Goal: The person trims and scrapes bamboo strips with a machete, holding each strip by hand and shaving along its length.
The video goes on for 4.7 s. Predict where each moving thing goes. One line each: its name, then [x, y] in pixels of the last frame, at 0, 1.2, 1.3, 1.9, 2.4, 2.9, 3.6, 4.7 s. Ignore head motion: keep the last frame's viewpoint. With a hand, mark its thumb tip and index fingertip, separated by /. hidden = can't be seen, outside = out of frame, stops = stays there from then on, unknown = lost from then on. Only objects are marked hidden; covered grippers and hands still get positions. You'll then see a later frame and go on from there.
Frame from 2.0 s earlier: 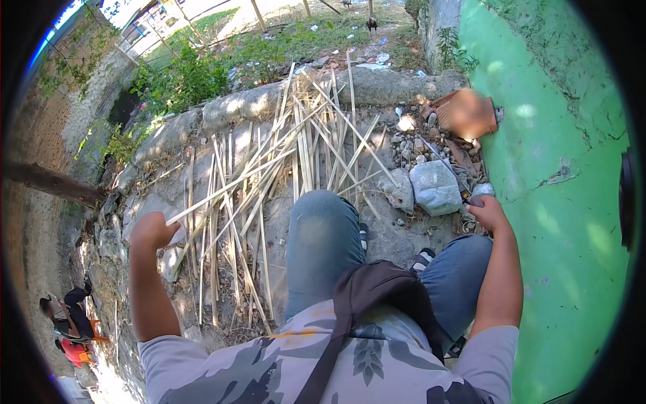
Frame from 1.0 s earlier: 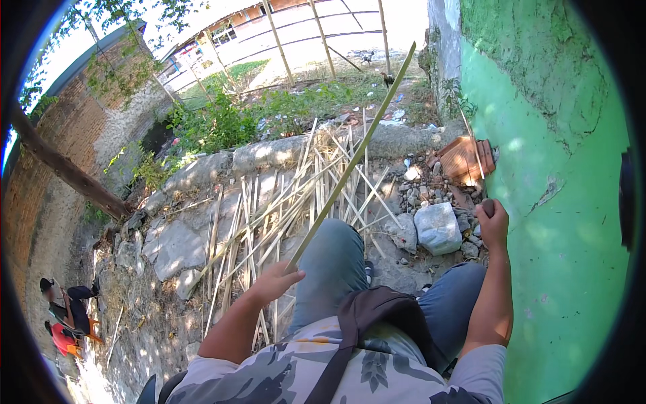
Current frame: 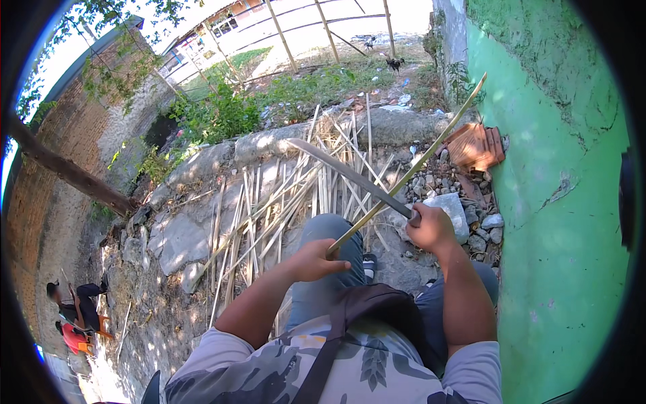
machete: [358, 180] [352, 192] [346, 206] [364, 190] [360, 191] [365, 192] [370, 187] [402, 164]
long bamboo strip: [412, 172] [416, 174] [424, 178] [425, 179] [431, 176] [427, 179] [426, 177] [430, 183]
left hand: [350, 265]/[332, 261] [372, 258]/[363, 249] [371, 261]/[362, 251] stops
right hand: [409, 223]/[415, 217] [402, 225]/[404, 223] [402, 228]/[405, 226] [409, 224]/[408, 221] [414, 228]/[412, 223] [412, 225]/[412, 222] [417, 225]/[414, 220] [430, 216]/[430, 209]

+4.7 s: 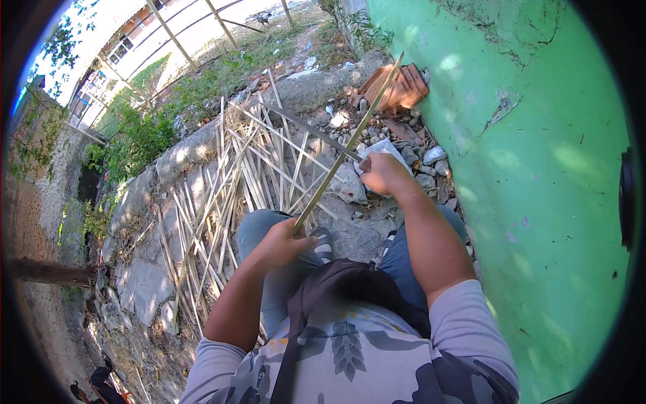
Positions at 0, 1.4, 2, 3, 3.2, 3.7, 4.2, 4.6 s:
machete: [316, 132] [253, 215] [271, 134] [266, 208] [264, 226] [263, 222] [269, 209] [268, 204]
long bamboo strip: [351, 142] [309, 175] [327, 173] [325, 154] [328, 156] [310, 154] [316, 156] [319, 154]
left hand: [316, 241]/[300, 239] [280, 307]/[270, 301] [272, 319]/[261, 311] [275, 281]/[269, 284] [282, 277]/[270, 280] [262, 267]/[267, 280] [270, 264]/[270, 274] [270, 267]/[269, 276]
right hand: [363, 175]/[361, 168] [326, 222]/[328, 212] [325, 203]/[324, 184] [340, 212]/[345, 203] [334, 222]/[333, 207] [334, 215]/[335, 208] [342, 212]/[342, 206] [340, 201]/[341, 199]

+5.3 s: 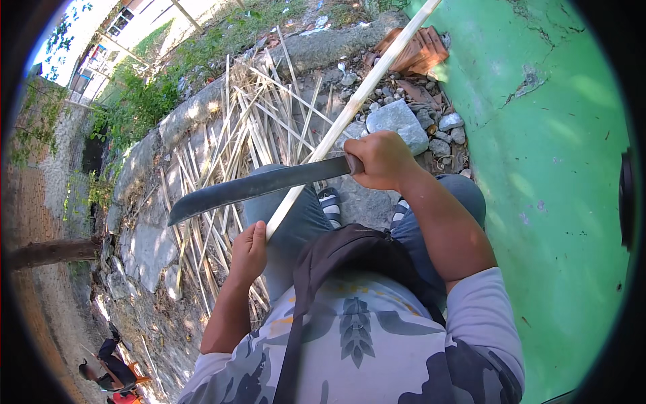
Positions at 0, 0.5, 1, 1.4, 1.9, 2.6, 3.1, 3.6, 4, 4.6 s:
machete: [268, 182] [269, 144] [269, 176] [262, 175] [267, 166] [276, 134] [280, 158] [277, 161] [281, 186] [303, 71]
long bamboo strip: [350, 109] [319, 99] [339, 103] [317, 99] [311, 101] [303, 94] [276, 84] [300, 78] [311, 76] [308, 79]
left hand: [258, 221]/[266, 239] [262, 215]/[269, 233] [269, 214]/[273, 229] [262, 212]/[270, 231] stops
right hand: [354, 169]/[354, 157] [354, 158]/[356, 147] [349, 172]/[352, 164] [345, 157]/[351, 155] [348, 150]/[356, 150] [356, 155]/[360, 143] [363, 164]/[365, 151] [362, 153]/[367, 144] [363, 157]/[366, 148] [377, 125]/[381, 118]

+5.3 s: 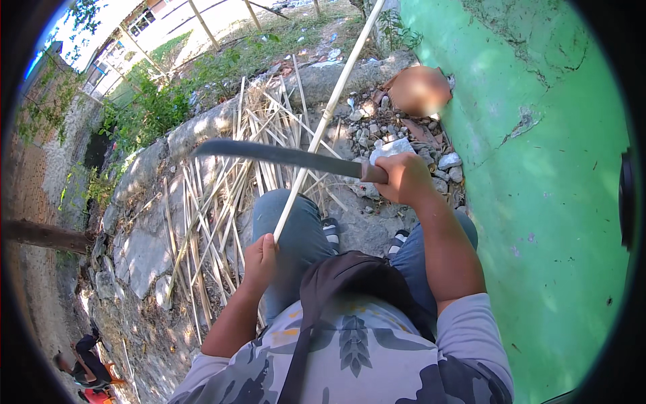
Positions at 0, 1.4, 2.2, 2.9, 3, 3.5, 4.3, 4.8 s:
machete: [296, 158] [315, 122] [289, 170] [298, 121] [298, 116] [328, 67] [323, 84] [303, 99]
long bamboo strip: [329, 111] [332, 115] [344, 123] [356, 126] [357, 127] [354, 155] [364, 143] [351, 148]
left hand: [268, 235]/[274, 252] [273, 234]/[278, 248] [275, 235]/[277, 249] [274, 237]/[278, 252] [273, 239]/[277, 253] [259, 278]/[262, 288] [311, 263]/[288, 232] [303, 242]/[290, 237]
right hand: [379, 181]/[381, 173] [379, 169]/[379, 162] [367, 187]/[369, 180] [375, 174]/[375, 164] [374, 175]/[374, 164] [364, 175]/[360, 155] [353, 186]/[345, 170] [356, 181]/[352, 168]

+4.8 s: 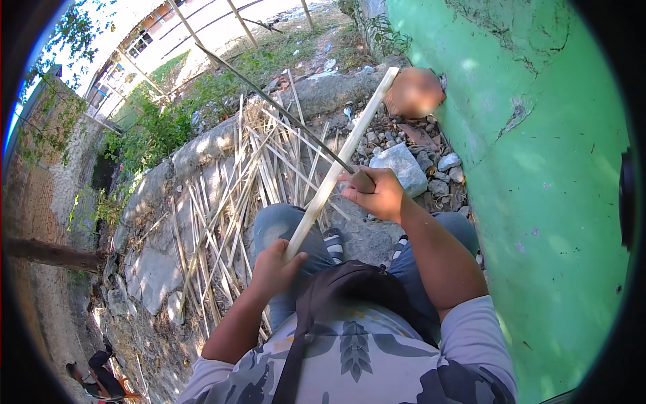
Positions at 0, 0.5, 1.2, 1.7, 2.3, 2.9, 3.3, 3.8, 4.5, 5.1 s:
machete: [290, 118] [279, 181] [284, 186] [287, 198] [292, 179] [289, 184] [298, 165] [281, 201] [309, 184] [279, 210]
long bamboo strip: [341, 161] [323, 156] [323, 160] [325, 164] [324, 162] [324, 161] [321, 160] [308, 157] [329, 158] [325, 159]
right hand: [346, 192]/[343, 180] [357, 201]/[358, 190] [351, 208]/[356, 206] [354, 204]/[360, 202] [357, 199]/[360, 195] [352, 203]/[363, 199] [356, 199]/[362, 192] [341, 221]/[354, 207] [361, 205]/[385, 194] [330, 225]/[356, 210]

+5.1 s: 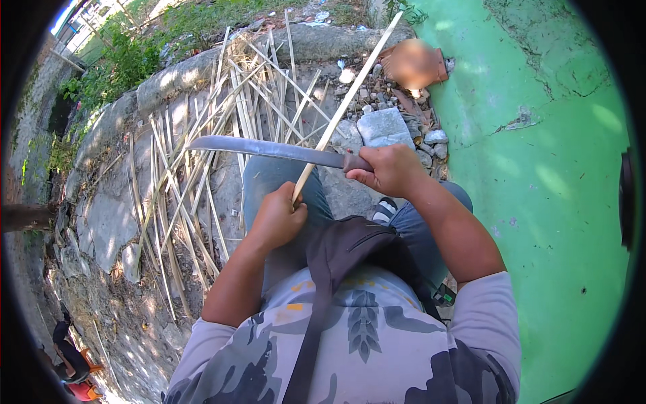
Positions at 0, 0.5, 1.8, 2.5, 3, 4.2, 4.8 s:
machete: [285, 151] [296, 126] [283, 141] [288, 143] [312, 119] [309, 130] [345, 94]
right hand: [346, 177]/[371, 165] [352, 164]/[376, 156] [342, 178]/[367, 169] [351, 172]/[374, 164] [368, 160]/[387, 155] [373, 158]/[393, 151] [392, 139]/[409, 140]

